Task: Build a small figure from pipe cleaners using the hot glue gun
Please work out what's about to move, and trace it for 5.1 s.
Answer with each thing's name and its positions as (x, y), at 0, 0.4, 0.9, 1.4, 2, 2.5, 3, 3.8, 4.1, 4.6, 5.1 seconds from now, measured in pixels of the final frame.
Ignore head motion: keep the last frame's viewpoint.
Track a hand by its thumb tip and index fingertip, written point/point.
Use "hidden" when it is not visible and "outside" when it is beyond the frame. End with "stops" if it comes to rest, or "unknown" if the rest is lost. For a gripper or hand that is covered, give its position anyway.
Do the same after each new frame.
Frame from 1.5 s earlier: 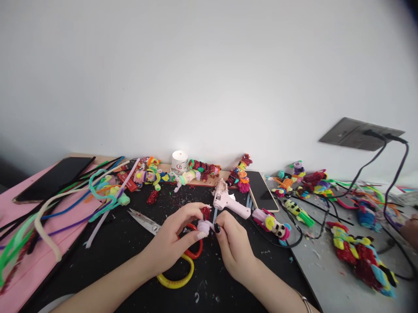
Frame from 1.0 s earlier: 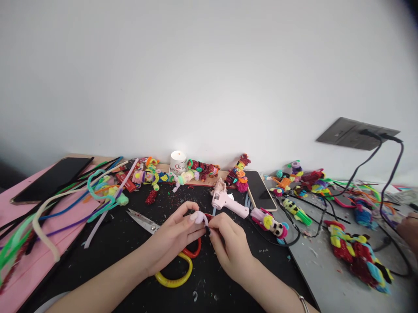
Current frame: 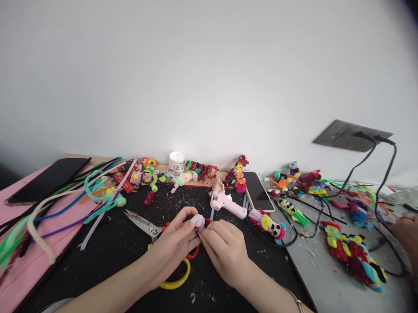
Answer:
left hand: (197, 217)/(197, 215) (197, 217)/(197, 215) (195, 214)/(194, 211) (198, 217)/(196, 215) (198, 219)/(198, 218) (204, 225)/(200, 215) (201, 227)/(197, 214) (197, 222)/(198, 221) (198, 226)/(200, 218) (198, 224)/(197, 223) (196, 222)/(197, 221)
right hand: (204, 234)/(201, 241) (201, 233)/(198, 234) (206, 233)/(197, 232) (206, 232)/(201, 237) (208, 230)/(201, 217) (208, 231)/(200, 220) (210, 227)/(203, 219) (208, 220)/(204, 215) (210, 217)/(208, 215) (207, 222)/(204, 218) (206, 222)/(203, 218)

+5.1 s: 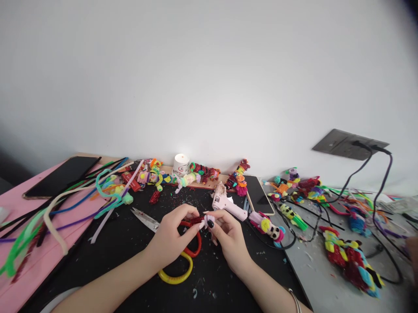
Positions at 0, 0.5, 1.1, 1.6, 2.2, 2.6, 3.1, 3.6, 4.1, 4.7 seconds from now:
left hand: (199, 222)/(200, 220) (198, 222)/(203, 222) (198, 223)/(204, 223) (199, 222)/(204, 223) (198, 221)/(202, 221) (200, 220)/(198, 218) (201, 227)/(201, 227) (203, 232)/(202, 231) (202, 229)/(201, 227) (202, 229)/(199, 227)
right hand: (209, 222)/(206, 217) (209, 222)/(205, 219) (208, 222)/(205, 220) (207, 222)/(204, 221) (207, 222)/(205, 218) (208, 222)/(204, 217) (211, 225)/(207, 226) (209, 229)/(206, 237) (210, 225)/(207, 227) (208, 224)/(209, 228)

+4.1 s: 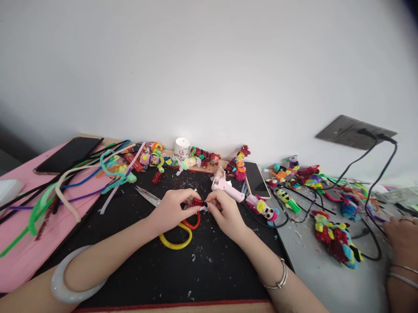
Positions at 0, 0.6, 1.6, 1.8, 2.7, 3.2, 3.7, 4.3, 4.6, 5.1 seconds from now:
red and lilac pipe cleaner figure: (199, 203) (199, 202) (199, 205) (199, 204) (200, 199) (197, 195) (189, 184) stops
left hand: (201, 206)/(200, 204) (201, 206)/(199, 204) (201, 208)/(202, 208) (201, 208)/(202, 206) (196, 202)/(199, 200) (193, 197)/(197, 196) (188, 187)/(190, 184) stops
right hand: (209, 203)/(206, 204) (207, 202)/(208, 205) (204, 204)/(211, 209) (204, 203)/(211, 208) (227, 193)/(228, 182) (230, 191)/(228, 180) (220, 197)/(219, 190) (217, 200)/(217, 196) (217, 200)/(216, 197) (217, 200)/(217, 199)

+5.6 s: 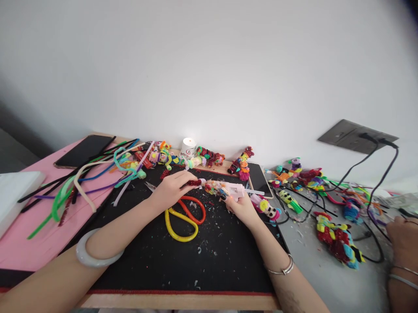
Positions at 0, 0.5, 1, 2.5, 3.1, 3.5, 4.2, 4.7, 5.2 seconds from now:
red and lilac pipe cleaner figure: (197, 183) (197, 183) (202, 190) (209, 196) stops
pale pink hot glue gun: (227, 190) (227, 190) (228, 179) (227, 183) stops
left hand: (196, 185)/(197, 183) (196, 186)/(198, 184) (200, 193)/(202, 191) (206, 200)/(207, 194) (207, 200)/(207, 194) (207, 201)/(208, 195) (207, 201)/(206, 196) (207, 202)/(204, 197) (206, 198)/(205, 195)
right hand: (223, 197)/(222, 196) (222, 197)/(218, 191) (231, 190)/(231, 177) (217, 197)/(217, 198) (218, 197)/(218, 198) (218, 196)/(218, 198) (218, 199)/(216, 197) (217, 199)/(215, 197) (215, 202)/(214, 193)

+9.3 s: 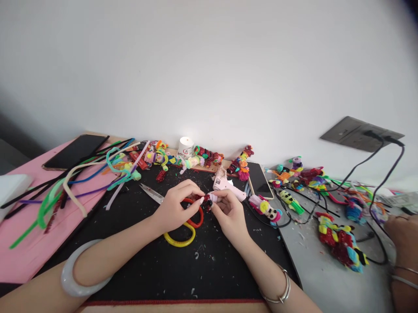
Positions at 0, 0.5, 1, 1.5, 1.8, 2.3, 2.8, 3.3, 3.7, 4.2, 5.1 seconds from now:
right hand: (211, 203)/(212, 197) (212, 202)/(212, 195) (213, 203)/(213, 193) (214, 202)/(213, 193) (213, 203)/(213, 194) (212, 203)/(212, 194) (213, 203)/(211, 194) (214, 202)/(210, 190) stops

